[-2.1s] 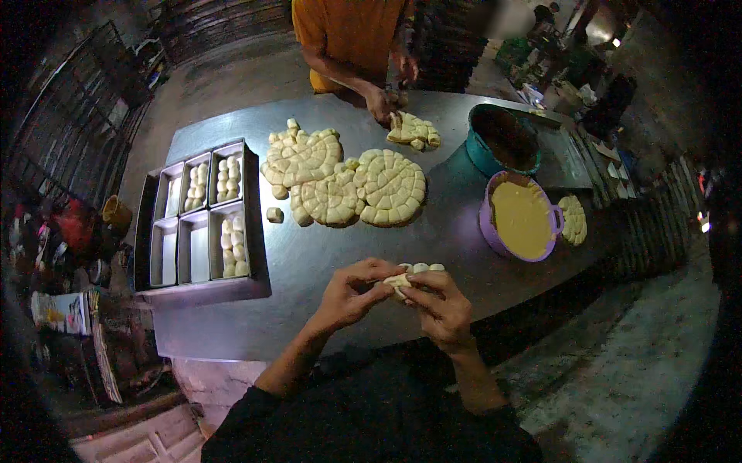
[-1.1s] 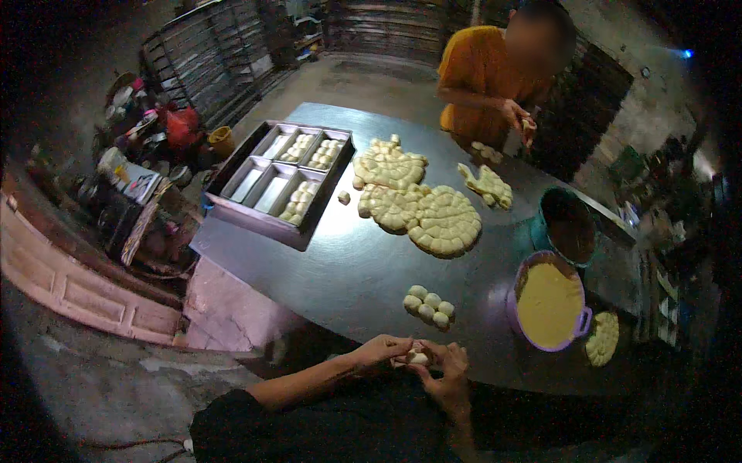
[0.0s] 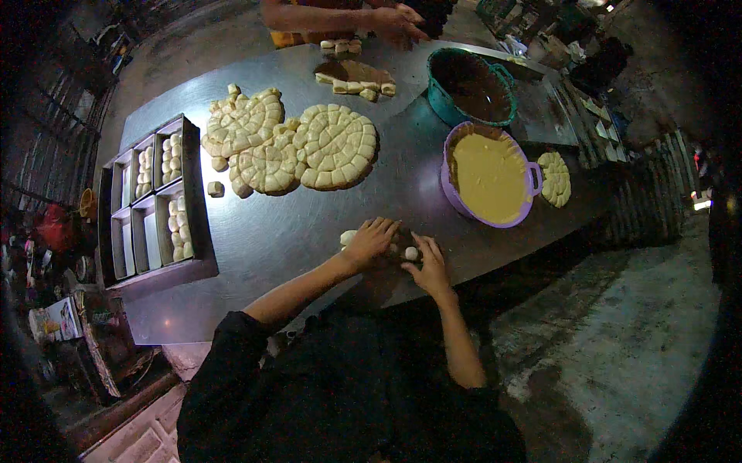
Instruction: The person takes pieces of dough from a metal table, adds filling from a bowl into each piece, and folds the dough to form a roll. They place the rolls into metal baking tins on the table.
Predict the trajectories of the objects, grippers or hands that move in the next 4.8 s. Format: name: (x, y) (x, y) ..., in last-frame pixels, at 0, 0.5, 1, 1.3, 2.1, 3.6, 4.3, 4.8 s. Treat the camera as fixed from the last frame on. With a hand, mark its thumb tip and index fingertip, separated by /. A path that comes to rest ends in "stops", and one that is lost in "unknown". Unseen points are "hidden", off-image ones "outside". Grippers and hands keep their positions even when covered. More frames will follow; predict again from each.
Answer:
small dough piece: (216, 189) (216, 189) (222, 185) (255, 214) (491, 262) (462, 109) (471, 233) (469, 268)
left hand: (389, 248)/(399, 221) (362, 244)/(356, 224) (246, 265)/(245, 259) (242, 234)/(236, 222) (497, 288)/(487, 245) (398, 194)/(403, 193) (440, 235)/(455, 227) (469, 276)/(451, 253)
right hand: (411, 256)/(415, 233) (369, 214)/(367, 197) (223, 188)/(226, 181) (265, 220)/(266, 201) (486, 252)/(493, 209) (459, 87)/(449, 94) (477, 222)/(468, 208) (469, 275)/(467, 262)

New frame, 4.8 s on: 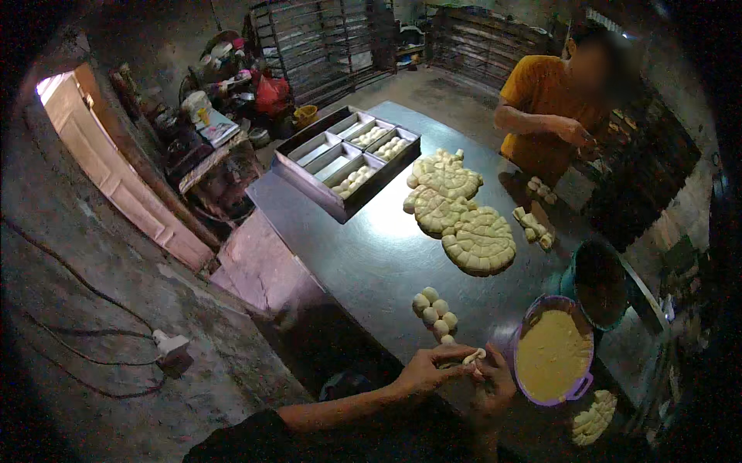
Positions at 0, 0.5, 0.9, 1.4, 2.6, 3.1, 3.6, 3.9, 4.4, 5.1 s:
cluster of dough rolls: (434, 311) (434, 311) (434, 311) (434, 311) (434, 311) (421, 306) (424, 308) (337, 201) (326, 172) (327, 170)
small dough piece: (473, 359) (391, 319) (333, 281) (342, 287) (450, 342) hidden hidden hidden hidden hidden
left hand: (466, 374)/(473, 351) (393, 307)/(401, 313) (336, 276)/(339, 282) (353, 284)/(354, 297) (427, 333)/(453, 322) (403, 311)/(425, 291) (421, 282)/(433, 276) (291, 183)/(304, 183) (282, 184)/(285, 183) (333, 192)/(337, 185)
right hand: (467, 378)/(476, 363) (389, 327)/(386, 314) (340, 279)/(337, 267) (333, 286)/(352, 262) (434, 351)/(461, 332) (415, 334)/(427, 304) (435, 293)/(420, 301) (355, 194)/(339, 197) (330, 175)/(340, 173) (403, 183)/(408, 179)

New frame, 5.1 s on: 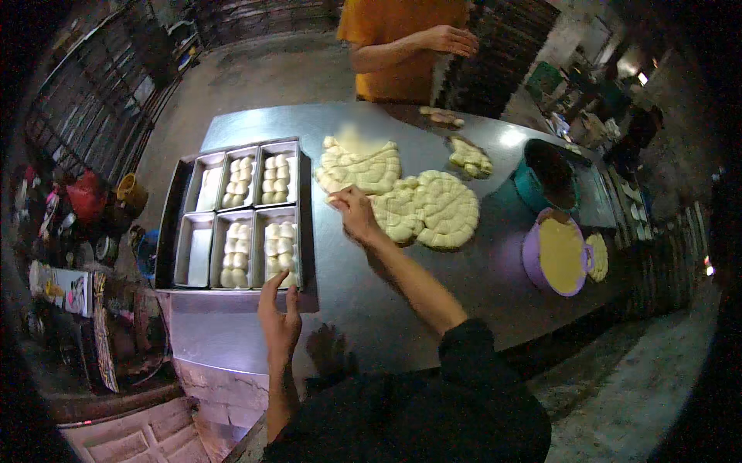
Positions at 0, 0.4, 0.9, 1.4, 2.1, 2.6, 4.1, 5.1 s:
small dough piece: (337, 200) (503, 291) (576, 284) (536, 178) (551, 208) (573, 266) (484, 319) (440, 309)
small dough piece: hidden hidden hidden hidden hidden hidden (448, 247) (416, 228)
left hand: (293, 289)/(286, 275) (494, 284)/(494, 281) (589, 288)/(581, 279) (515, 245)/(509, 236) (534, 225)/(533, 224) (581, 272)/(574, 263) (482, 312)/(483, 309) (435, 319)/(433, 311)
right hand: (334, 203)/(334, 194) (501, 295)/(507, 274) (589, 290)/(581, 255) (538, 175)/(535, 172) (565, 197)/(553, 189) (578, 280)/(583, 261) (491, 327)/(489, 298) (425, 246)/(420, 238)

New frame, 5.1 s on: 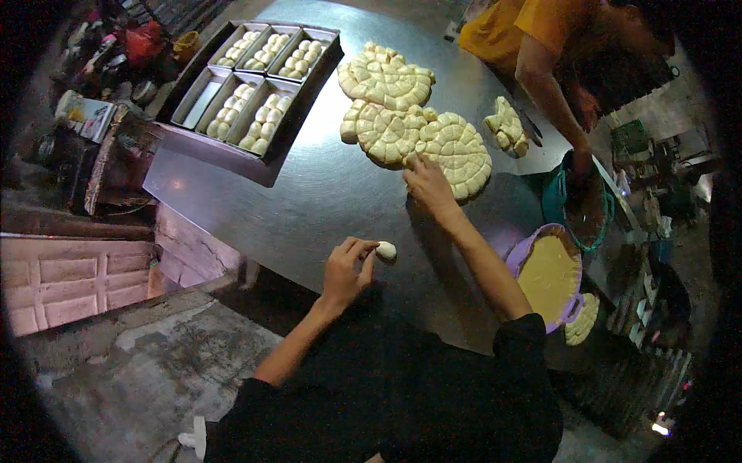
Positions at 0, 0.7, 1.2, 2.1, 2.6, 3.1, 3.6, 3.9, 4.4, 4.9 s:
small dough piece: (412, 161) (487, 301) (545, 326) (568, 197) (568, 208) (548, 273) (538, 328) (519, 357) (481, 346) (436, 331)
left hand: (372, 254)/(374, 245) (476, 301)/(488, 287) (543, 333)/(545, 323) (518, 223)/(518, 217) (512, 224)/(512, 224) (536, 254)/(542, 264) (535, 340)/(538, 322) (520, 344)/(521, 339) (502, 386)/(508, 372) (427, 318)/(436, 318)
right hand: (409, 180)/(407, 169) (505, 306)/(507, 296) (543, 330)/(556, 316) (567, 198)/(567, 189) (578, 203)/(570, 201) (562, 277)/(566, 254) (536, 343)/(547, 332) (524, 376)/(530, 371) (505, 380)/(510, 374) (435, 342)/(443, 307)

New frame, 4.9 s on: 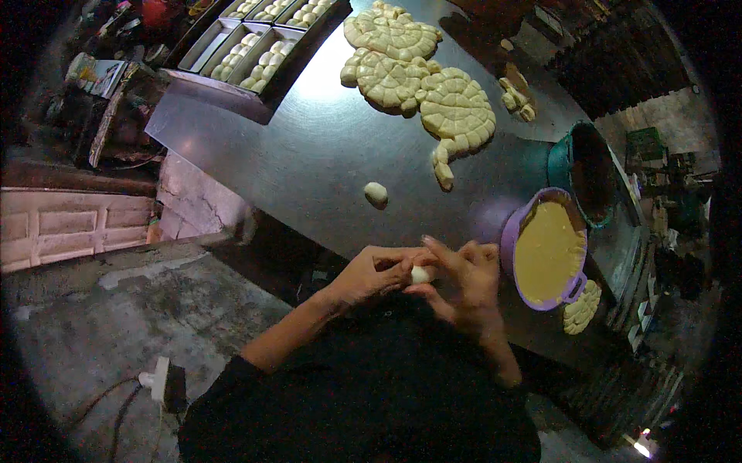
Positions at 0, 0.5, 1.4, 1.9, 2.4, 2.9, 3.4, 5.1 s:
small dough piece: (421, 273) (393, 178) (385, 177) stops
small dough piece: (445, 178) (445, 178) (426, 239) (535, 319) (536, 286) (567, 176) (568, 190) (491, 319)
left hand: (412, 257)/(424, 264) (356, 168)/(358, 167) (428, 197)/(447, 173) (530, 320)/(533, 303) (536, 306)/(542, 260) (502, 200)/(506, 197) (539, 190)/(542, 191) (488, 301)/(490, 290)
right hand: (420, 289)/(430, 242) (397, 190)/(404, 178) (430, 237)/(430, 231) (528, 323)/(537, 310) (557, 301)/(562, 251) (573, 171)/(564, 168) (587, 196)/(577, 179) (486, 346)/(510, 311)

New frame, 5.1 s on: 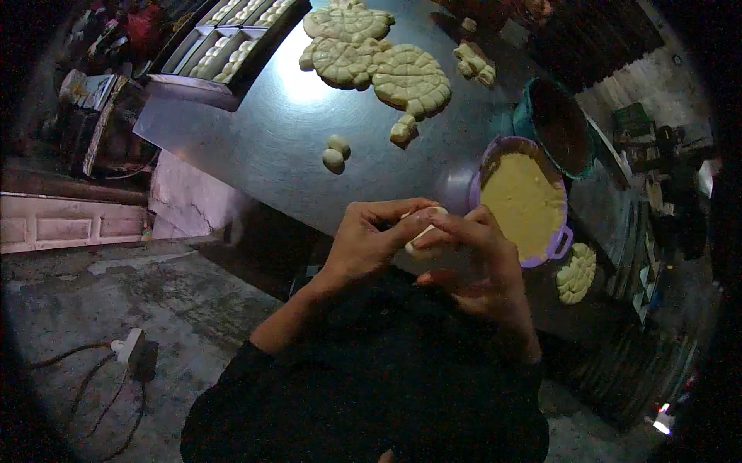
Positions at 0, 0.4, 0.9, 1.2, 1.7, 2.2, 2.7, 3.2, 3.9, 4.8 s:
small dough piece: (424, 229) (336, 183) (344, 166) stops
small dough piece: (407, 123) (407, 123) (407, 123) (407, 126) (410, 211) (525, 264) (526, 230) (540, 118) (529, 114) (537, 245)
small dough piece: (400, 135) (400, 135) (400, 135) (401, 140) (388, 217) (446, 198) (493, 186) hidden hidden hidden
left hand: (426, 219)/(434, 216) (350, 181)/(353, 183) (334, 144)/(345, 136) (343, 129)/(351, 120) (397, 222)/(400, 205) (462, 227)/(468, 199) (507, 267)/(533, 223) (471, 130)/(466, 114) (497, 123)/(503, 134) (521, 219)/(521, 224)
right hand: (431, 270)/(443, 213) (340, 199)/(361, 174) (354, 174)/(358, 163) (414, 136)/(426, 136) (407, 225)/(414, 208) (512, 272)/(525, 264) (536, 233)/(535, 198) (542, 118)/(542, 112) (542, 126)/(536, 114) (528, 274)/(539, 263)

